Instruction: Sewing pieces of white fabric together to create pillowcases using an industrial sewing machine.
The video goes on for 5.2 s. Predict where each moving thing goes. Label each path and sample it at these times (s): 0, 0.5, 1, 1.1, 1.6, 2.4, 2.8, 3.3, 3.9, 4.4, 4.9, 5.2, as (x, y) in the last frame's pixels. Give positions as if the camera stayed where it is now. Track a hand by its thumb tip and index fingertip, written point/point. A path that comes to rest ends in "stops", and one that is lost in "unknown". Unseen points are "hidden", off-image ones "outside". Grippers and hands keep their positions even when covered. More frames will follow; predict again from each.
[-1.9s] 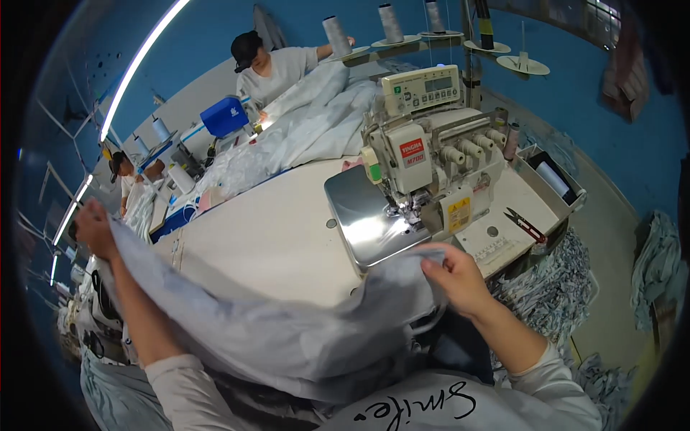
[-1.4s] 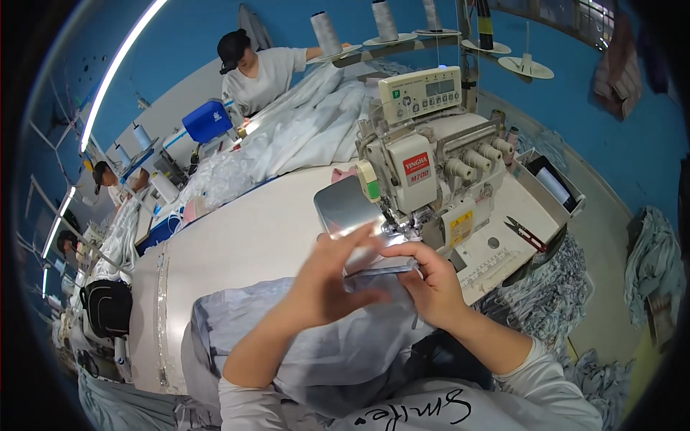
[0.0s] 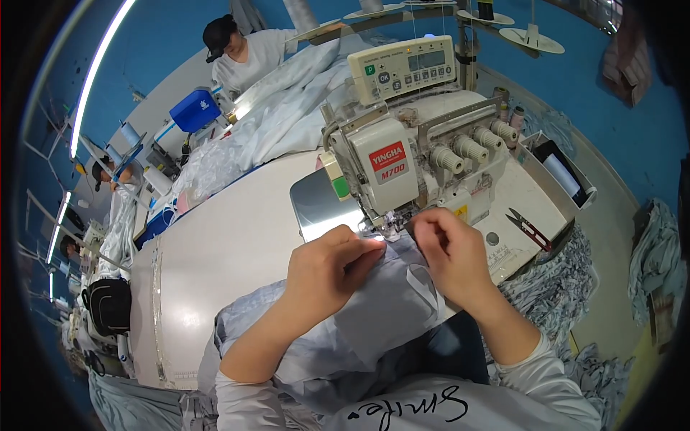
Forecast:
large pale grey-white fabric piece: (350, 323) (325, 323) (331, 322) (337, 332) (337, 316) (343, 319) (324, 306) (302, 296) (278, 269) (251, 231) (303, 294) (307, 304)
left hand: (374, 256)/(377, 246) (396, 297)/(415, 279) (379, 295)/(394, 282) (371, 293)/(389, 278) (332, 243)/(340, 216) (236, 349)/(216, 337) (201, 305)/(181, 286) (142, 233)/(127, 214) (105, 147)/(103, 128) (67, 69)/(72, 53) (281, 350)/(262, 347) (198, 286)/(199, 291)
right hand: (414, 240)/(419, 233) (440, 330)/(439, 311) (415, 288)/(413, 294) (413, 286)/(413, 292) (411, 282)/(413, 289) (406, 282)/(411, 290) (411, 281)/(414, 290) (410, 284)/(411, 289) (410, 288)/(407, 287) (408, 287)/(409, 291) stops

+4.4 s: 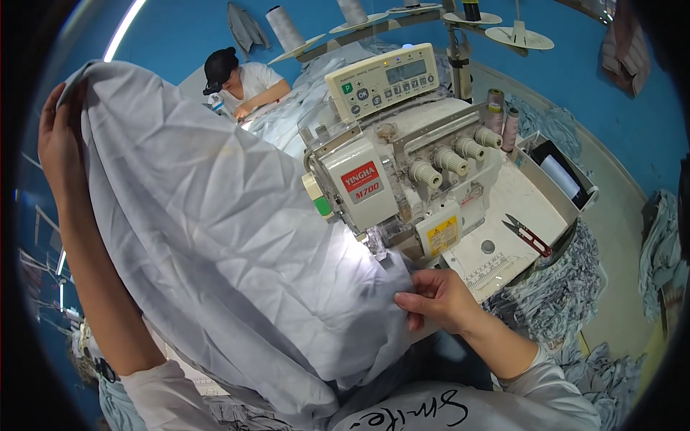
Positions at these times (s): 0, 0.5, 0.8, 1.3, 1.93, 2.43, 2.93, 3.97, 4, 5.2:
large pale grey-white fabric piece: (243, 248) (300, 303) (301, 313) (309, 295) (305, 307) (276, 289) (315, 314) (270, 284) (287, 277) (280, 271)
left hand: (70, 100)/(74, 85) (283, 356)/(265, 353) (202, 296)/(203, 300) (212, 269)/(197, 240) (186, 277)/(187, 276) (128, 148)/(127, 143) (243, 314)/(242, 309) (125, 171)/(119, 167) (157, 198)/(147, 191) (151, 139)/(146, 135)

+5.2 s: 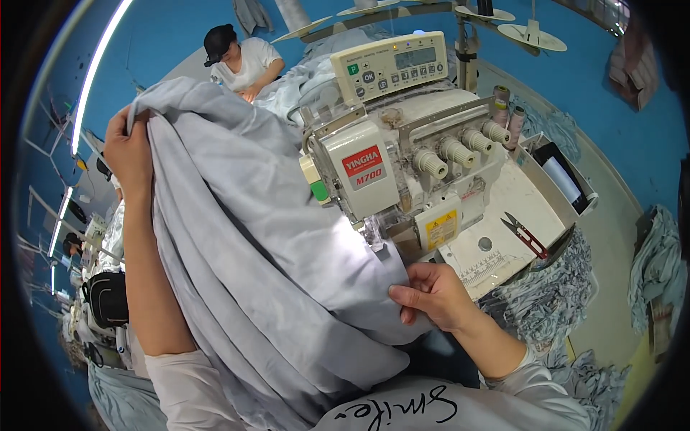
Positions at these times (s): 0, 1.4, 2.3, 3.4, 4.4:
large pale grey-white fabric piece: (270, 259) (289, 274) (245, 220) (271, 276) (264, 266)
left hand: (143, 116)/(138, 112) (182, 159)/(181, 153) (103, 61)/(102, 54) (230, 225)/(226, 216) (360, 303)/(383, 285)

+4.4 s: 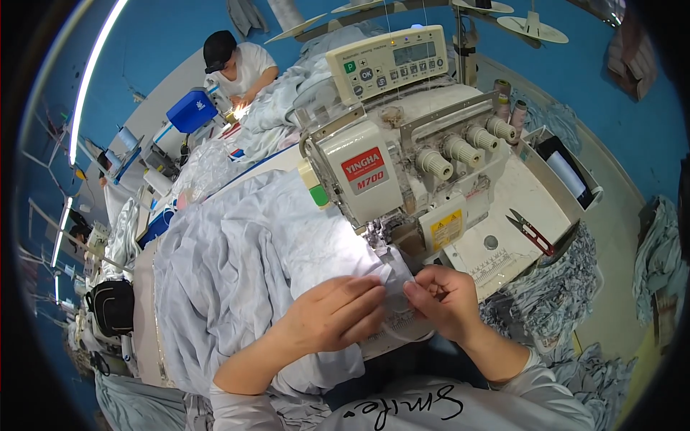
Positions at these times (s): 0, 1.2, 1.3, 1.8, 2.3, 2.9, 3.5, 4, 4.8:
large pale grey-white fabric piece: (264, 275) (243, 268) (239, 271) (224, 295) (242, 292) (249, 294) (281, 299) (291, 322) (277, 301)
left hand: (365, 309)/(388, 291) (339, 282)/(363, 265) (331, 268)/(355, 249) (311, 285)/(322, 268) (345, 317)/(361, 305) (369, 297)/(374, 272) (302, 332)/(277, 283) (193, 341)/(188, 344) (126, 192)/(127, 192)
right hand: (408, 288)/(412, 294) (359, 348)/(359, 331) (342, 361)/(341, 345) (420, 369)/(427, 346) (417, 386)/(424, 376) (405, 307)/(405, 307) (401, 291)/(407, 298) (399, 290)/(402, 299) (399, 298)/(399, 303)

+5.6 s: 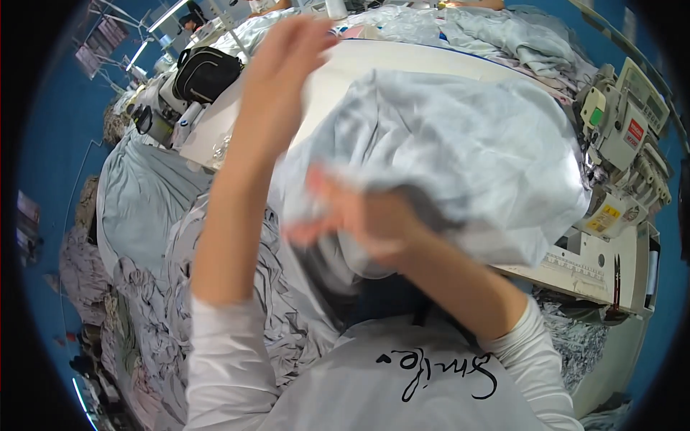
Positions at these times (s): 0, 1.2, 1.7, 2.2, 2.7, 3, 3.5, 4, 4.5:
large pale grey-white fabric piece: (437, 172) (471, 256) (493, 215) (509, 192) (498, 192) (511, 190) (520, 170) (498, 174) (452, 189)
left hand: (331, 44)/(334, 33) (265, 121)/(232, 84) (340, 167)/(341, 155) (427, 142)/(433, 93) (353, 169)/(337, 149) (387, 122)/(355, 81) (388, 39)/(376, 42) (409, 62)/(410, 56) (429, 168)/(436, 158)
right hand: (318, 186)/(299, 201) (543, 236)/(555, 197) (549, 283)/(562, 275) (565, 228)/(553, 231) (571, 221)/(560, 235) (571, 221)/(561, 236) (569, 222)/(562, 236) (555, 240)/(552, 246) (540, 244)/(564, 232)

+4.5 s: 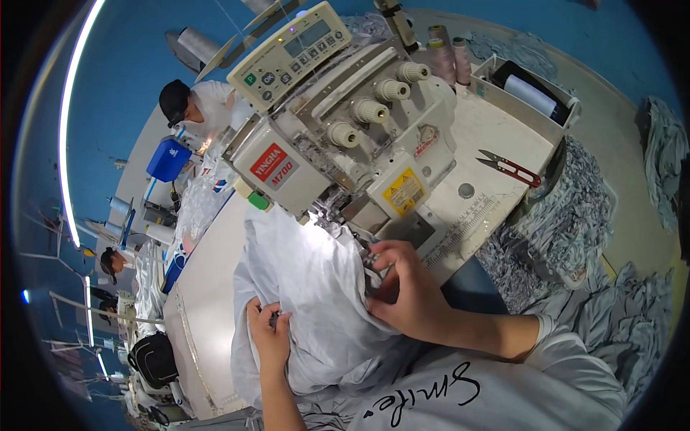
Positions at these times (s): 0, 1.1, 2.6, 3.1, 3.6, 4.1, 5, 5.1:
large pale grey-white fabric piece: (313, 307) (328, 307) (294, 311) (270, 296) (240, 272) (218, 256) (274, 291) (272, 293)
long trimmed fabric strip: (369, 264) (503, 197) (441, 248) (441, 248) (441, 248) (441, 248) hidden hidden
left hand: (285, 318)/(279, 309) (281, 314)/(277, 309) (208, 323)/(200, 320) (156, 273)/(149, 268) (106, 222)/(100, 217) (74, 173)/(72, 167) (278, 356)/(275, 351) (267, 353)/(265, 350)
right hand: (376, 295)/(378, 268) (630, 189)/(627, 183) (367, 265)/(380, 276) (367, 270)/(381, 278) (367, 271)/(384, 280) (367, 270)/(384, 279) (369, 269)/(379, 271) (370, 269)/(380, 271)

